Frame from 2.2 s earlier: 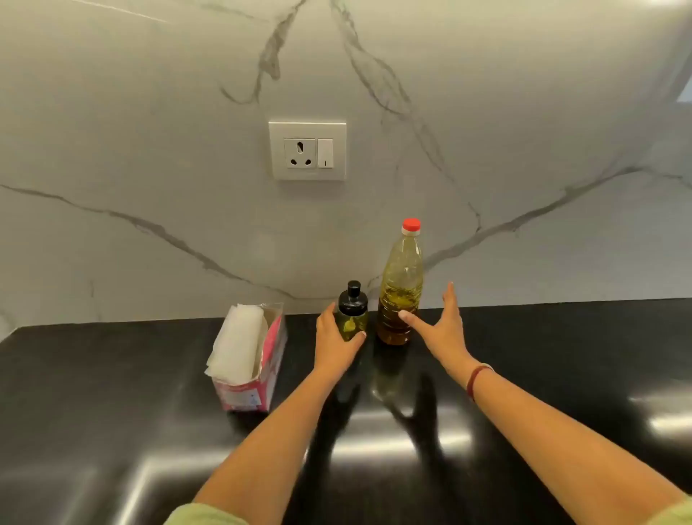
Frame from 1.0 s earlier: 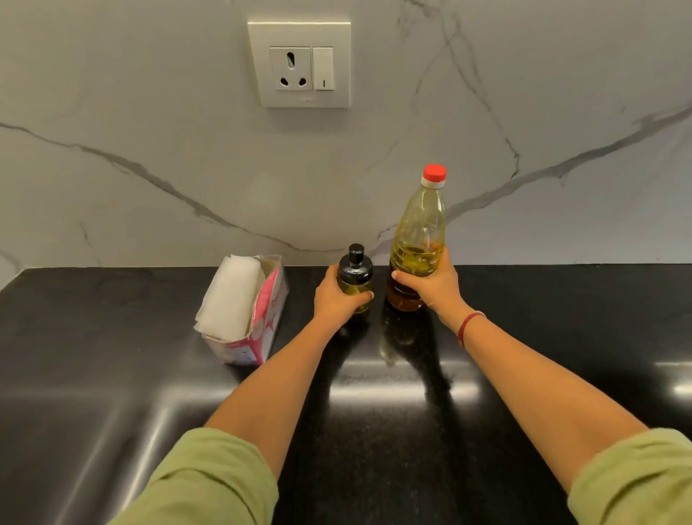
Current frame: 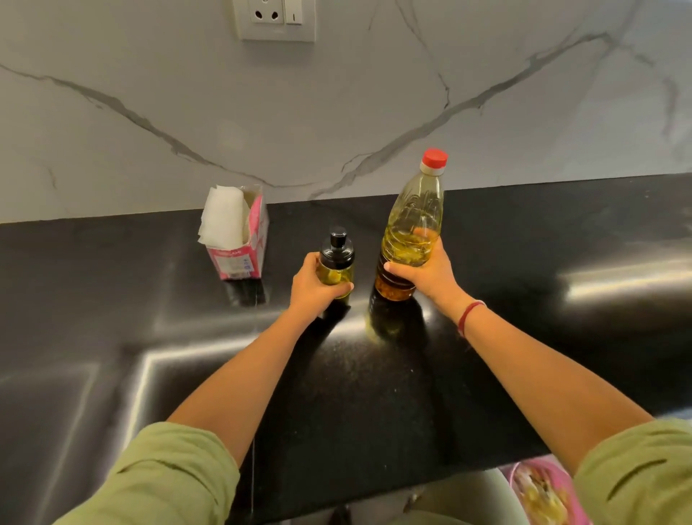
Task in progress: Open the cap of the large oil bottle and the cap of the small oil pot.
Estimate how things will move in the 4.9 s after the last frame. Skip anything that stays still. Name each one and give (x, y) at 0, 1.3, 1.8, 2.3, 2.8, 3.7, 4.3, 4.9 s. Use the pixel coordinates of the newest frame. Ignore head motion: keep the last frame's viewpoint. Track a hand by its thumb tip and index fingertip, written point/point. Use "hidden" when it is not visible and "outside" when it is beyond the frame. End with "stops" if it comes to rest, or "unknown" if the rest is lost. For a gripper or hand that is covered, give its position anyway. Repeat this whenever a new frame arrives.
large clear plastic oil bottle: (411, 234) (421, 255) (433, 261) (440, 267) (441, 260) (434, 274) (429, 269) (436, 273)
red bottle cap: (435, 158) (449, 177) (459, 187) (461, 192) (467, 188) (456, 166) (448, 159) (471, 167)
small glass oil pot with black rim: (336, 276) (335, 293) stops
black pot lid with yellow brush: (337, 246) (335, 264) stops
left hand: (352, 286)/(330, 261) (355, 301)/(323, 269) (447, 283)/(400, 227) (481, 232)/(454, 207) (480, 243)/(453, 210) (454, 298)/(425, 255) (449, 295)/(420, 255) (453, 299)/(429, 256)
right hand: (384, 263)/(413, 230) (388, 283)/(426, 249) (399, 293)/(430, 252) (489, 237)/(479, 210) (445, 193)/(457, 185) (448, 193)/(454, 190) (447, 189)/(451, 192) (460, 188)/(490, 220)

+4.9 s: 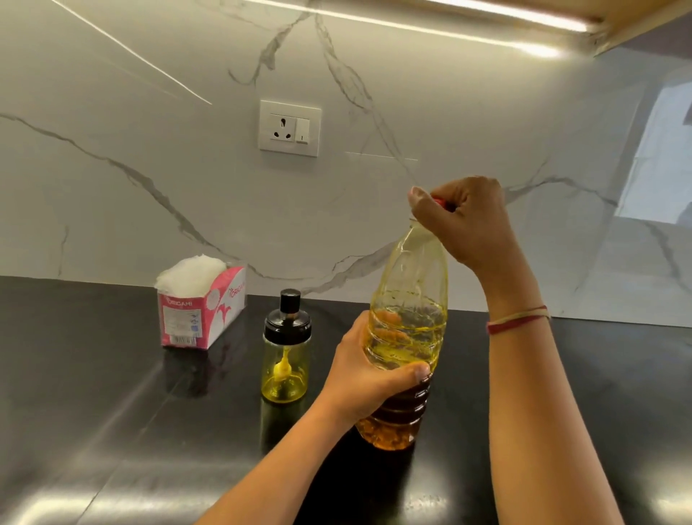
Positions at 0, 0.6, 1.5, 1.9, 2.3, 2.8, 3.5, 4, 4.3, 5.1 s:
red bottle cap: (435, 202) (435, 202) (435, 202) (435, 201) (436, 201) (435, 202) (435, 200) (444, 187) (474, 178) (468, 407)
left hand: (430, 367)/(402, 319) (440, 370)/(406, 321) (441, 370)/(406, 321) (442, 371)/(407, 321) (442, 369)/(406, 322) (441, 369)/(406, 321) (443, 370)/(406, 319) (442, 369)/(406, 320) (442, 370)/(405, 322) (443, 393)/(412, 328)
right hand: (411, 188)/(451, 227) (417, 192)/(420, 204) (427, 199)/(427, 187) (425, 198)/(428, 174) (426, 195)/(435, 159) (423, 200)/(441, 151) (438, 198)/(429, 163) (449, 184)/(440, 166) (469, 176)/(462, 158) (465, 417)/(460, 395)

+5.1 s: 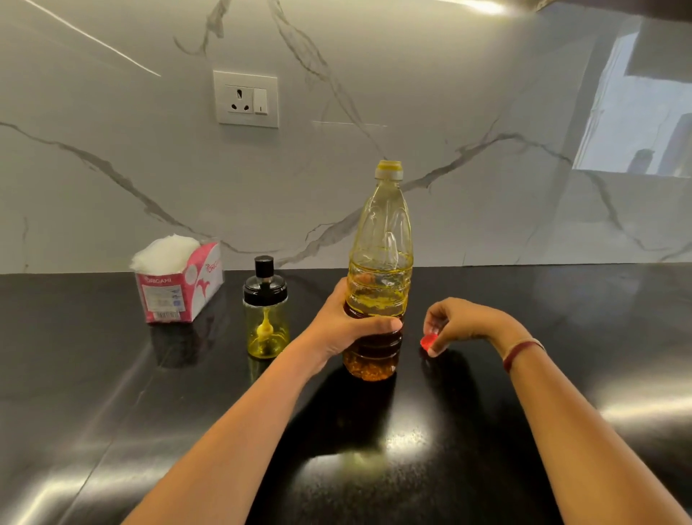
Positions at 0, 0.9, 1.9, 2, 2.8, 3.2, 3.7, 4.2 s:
small glass oil pot with black rim: (267, 324) (267, 324) (266, 348) (267, 355) (274, 365) stops
black pot lid with yellow brush: (265, 281) (265, 281) (264, 297) (265, 301) (271, 310) (274, 310) stops
left hand: (402, 328)/(378, 281) (339, 247)/(292, 216) (284, 359)/(293, 326) (279, 363)/(294, 332) (279, 378)/(300, 347) (282, 377)/(300, 352) (282, 380)/(303, 351) (284, 382)/(307, 347)
right hand: (428, 352)/(424, 335) (468, 245)/(479, 264) (252, 295)/(268, 265) (252, 295)/(266, 269) (260, 299)/(266, 276) (260, 300)/(267, 275) (268, 308)/(262, 279) (265, 308)/(259, 293)

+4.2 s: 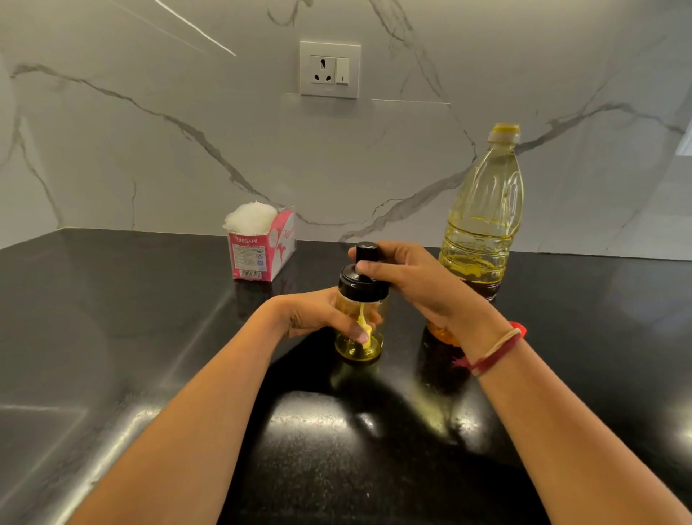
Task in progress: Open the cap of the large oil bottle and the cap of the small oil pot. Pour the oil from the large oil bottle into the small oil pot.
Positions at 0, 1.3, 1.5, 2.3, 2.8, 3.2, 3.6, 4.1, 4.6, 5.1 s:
black pot lid with yellow brush: (364, 271) (407, 218) (420, 211) (500, 187) (606, 274) (574, 312) (575, 319) (596, 328) stops
left hand: (365, 341)/(384, 312) (370, 293)/(383, 269) (367, 290)/(379, 266) (366, 289)/(379, 266) (370, 295)/(380, 268) (364, 291)/(380, 267) stops
right hand: (354, 268)/(347, 254) (406, 196)/(407, 179) (424, 186)/(427, 175) (495, 154)/(496, 146) (609, 247)/(606, 263) (573, 293)/(576, 303) (578, 304)/(579, 309) (512, 323)/(507, 291) (519, 333)/(510, 315) (514, 335)/(504, 314)

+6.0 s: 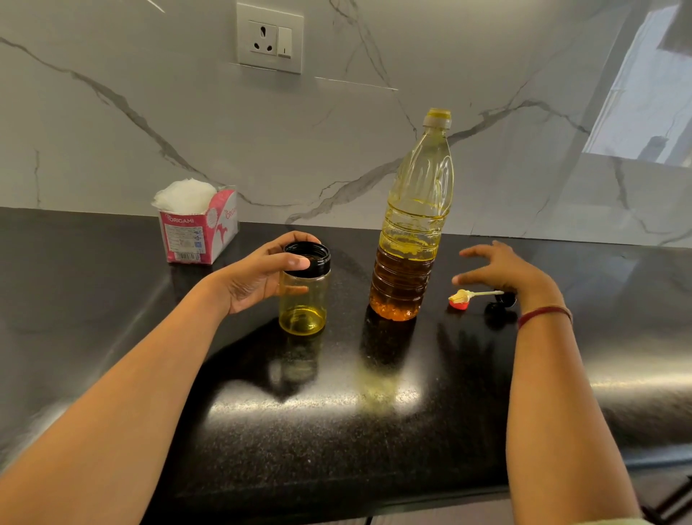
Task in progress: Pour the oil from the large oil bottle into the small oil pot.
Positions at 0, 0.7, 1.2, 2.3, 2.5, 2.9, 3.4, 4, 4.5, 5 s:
large clear plastic oil bottle: (414, 220) (413, 221) (384, 205) (403, 226) (406, 224) (410, 215) (413, 208) (417, 201) stops
right hand: (451, 283)/(457, 253) (384, 236)/(413, 192) (357, 224)/(391, 185) (386, 250)/(390, 200) (386, 247)/(390, 199) (394, 237)/(393, 190) (390, 228)/(391, 176) (391, 219)/(389, 176) (393, 212)/(391, 173) (396, 210)/(392, 172)

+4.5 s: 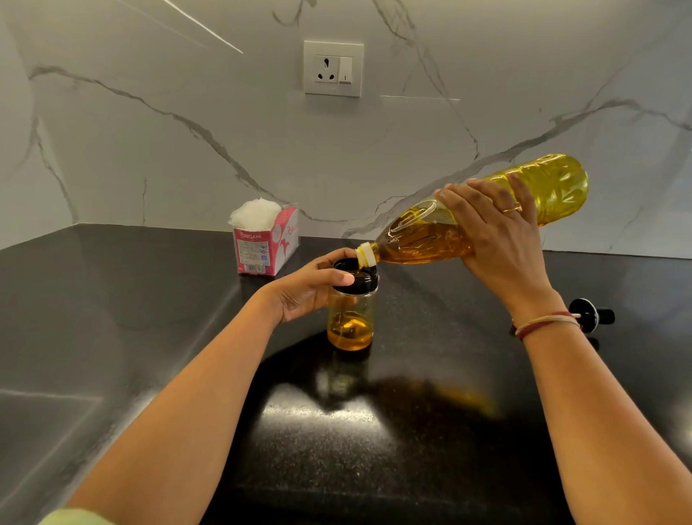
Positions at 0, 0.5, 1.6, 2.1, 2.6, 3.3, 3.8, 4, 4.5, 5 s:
large clear plastic oil bottle: (478, 213) (478, 213) (461, 236) (458, 249) (463, 252) (475, 213) (500, 202) (497, 207) (491, 206) (452, 216)
small glass oil pot with black rim: (351, 308) (352, 309) (351, 304) (351, 305) (351, 305) (349, 303) (348, 298) stops
left hand: (360, 287)/(372, 261) (360, 285)/(371, 259) (355, 280)/(369, 260) (354, 279)/(369, 258) (354, 280)/(369, 260) (355, 277)/(369, 259) (355, 277)/(366, 256) (354, 272)/(362, 255) (348, 266)/(360, 254) (352, 275)/(366, 256)
right hand: (449, 228)/(447, 189) (453, 226)/(448, 188) (439, 259)/(438, 209) (442, 273)/(434, 217) (451, 278)/(442, 218) (449, 243)/(475, 191) (470, 207)/(487, 182) (470, 210)/(485, 187) (461, 212)/(479, 186) (427, 242)/(459, 189)

